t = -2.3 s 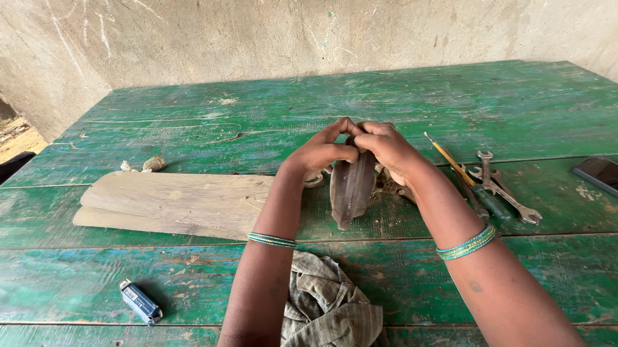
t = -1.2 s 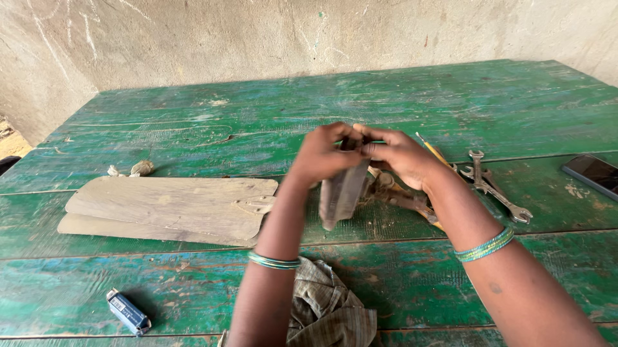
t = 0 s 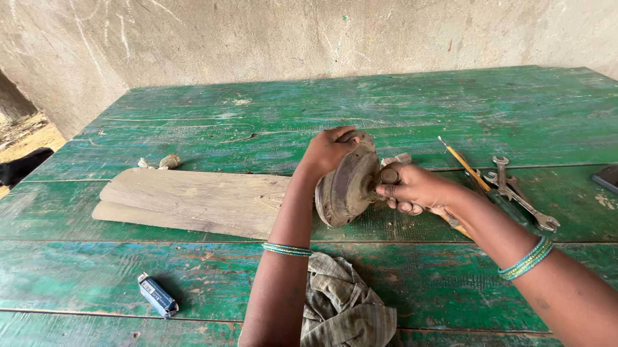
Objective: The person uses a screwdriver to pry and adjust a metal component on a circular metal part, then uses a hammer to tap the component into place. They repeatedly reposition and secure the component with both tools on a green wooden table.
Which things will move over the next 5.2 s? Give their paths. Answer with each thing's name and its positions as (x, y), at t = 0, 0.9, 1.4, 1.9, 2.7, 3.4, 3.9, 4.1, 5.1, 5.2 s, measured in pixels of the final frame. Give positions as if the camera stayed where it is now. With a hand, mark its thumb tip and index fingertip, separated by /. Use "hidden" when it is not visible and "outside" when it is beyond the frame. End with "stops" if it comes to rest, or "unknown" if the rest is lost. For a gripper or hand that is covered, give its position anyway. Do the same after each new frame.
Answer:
round metal ceiling fan motor: (349, 181) (347, 180) (355, 179) (357, 178) (356, 180) (355, 181) (354, 183) (353, 182) (375, 197) (378, 201)
left hand: (358, 141)/(351, 127) (350, 132)/(350, 129) (362, 131)/(359, 132) (364, 128)/(361, 135) (361, 128)/(356, 131) (359, 130)/(355, 129) (360, 135)/(361, 132) (362, 136)/(367, 134) (403, 157)/(403, 150) (412, 164)/(411, 154)
right hand: (377, 193)/(379, 188) (392, 190)/(393, 205) (404, 195)/(403, 206) (413, 203)/(395, 178) (398, 210)/(399, 175) (410, 211)/(422, 201) (402, 198)/(409, 181) (374, 164)/(372, 130) (400, 183)/(410, 156) (406, 186)/(417, 162)

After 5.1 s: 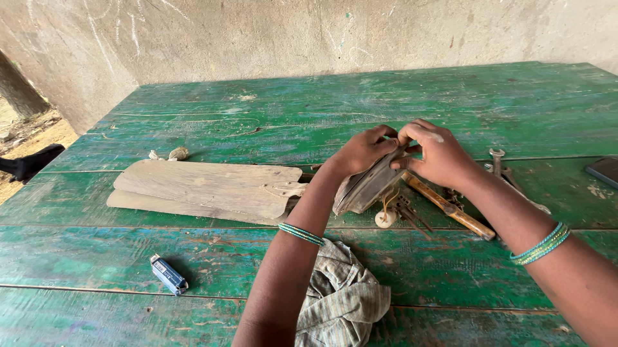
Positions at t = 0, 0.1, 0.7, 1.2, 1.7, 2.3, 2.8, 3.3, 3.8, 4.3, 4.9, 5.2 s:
round metal ceiling fan motor: (370, 181) (372, 184) (370, 185) (350, 177) (347, 177) (348, 179) (343, 178) (336, 173) (344, 197) (359, 214) (355, 215) (353, 213)
left hand: (396, 144)/(396, 138) (404, 150)/(404, 141) (377, 171)/(394, 147) (347, 156)/(354, 137) (337, 154)/(342, 138) (341, 151)/(344, 143) (358, 154)/(359, 128) (334, 141)/(329, 132) (314, 171)/(317, 168) (361, 190)/(370, 177) (345, 182)/(348, 175) (343, 173)/(346, 173)
right hand: (392, 167)/(402, 142) (398, 169)/(408, 147) (397, 161)/(400, 145) (358, 155)/(358, 132) (355, 169)/(360, 137) (356, 165)/(353, 139) (353, 157)/(349, 134) (380, 177)/(389, 179) (360, 175)/(371, 171) (360, 166)/(377, 168) (360, 184)/(365, 179) (358, 183)/(363, 175)

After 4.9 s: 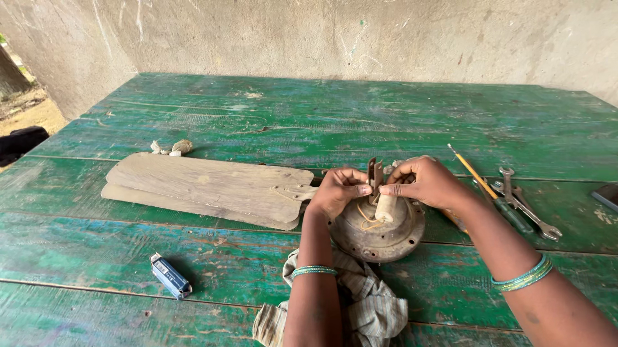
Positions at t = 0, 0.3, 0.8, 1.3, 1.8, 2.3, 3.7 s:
left hand: (369, 187)/(371, 180) (367, 178)/(370, 178) (370, 177)/(372, 179) (374, 175)/(376, 178) stops
right hand: (386, 191)/(390, 186) (386, 190)/(390, 182) (386, 190)/(395, 185) (387, 194)/(396, 187) (390, 191)/(399, 187) (389, 191)/(397, 186) (388, 194)/(405, 186)

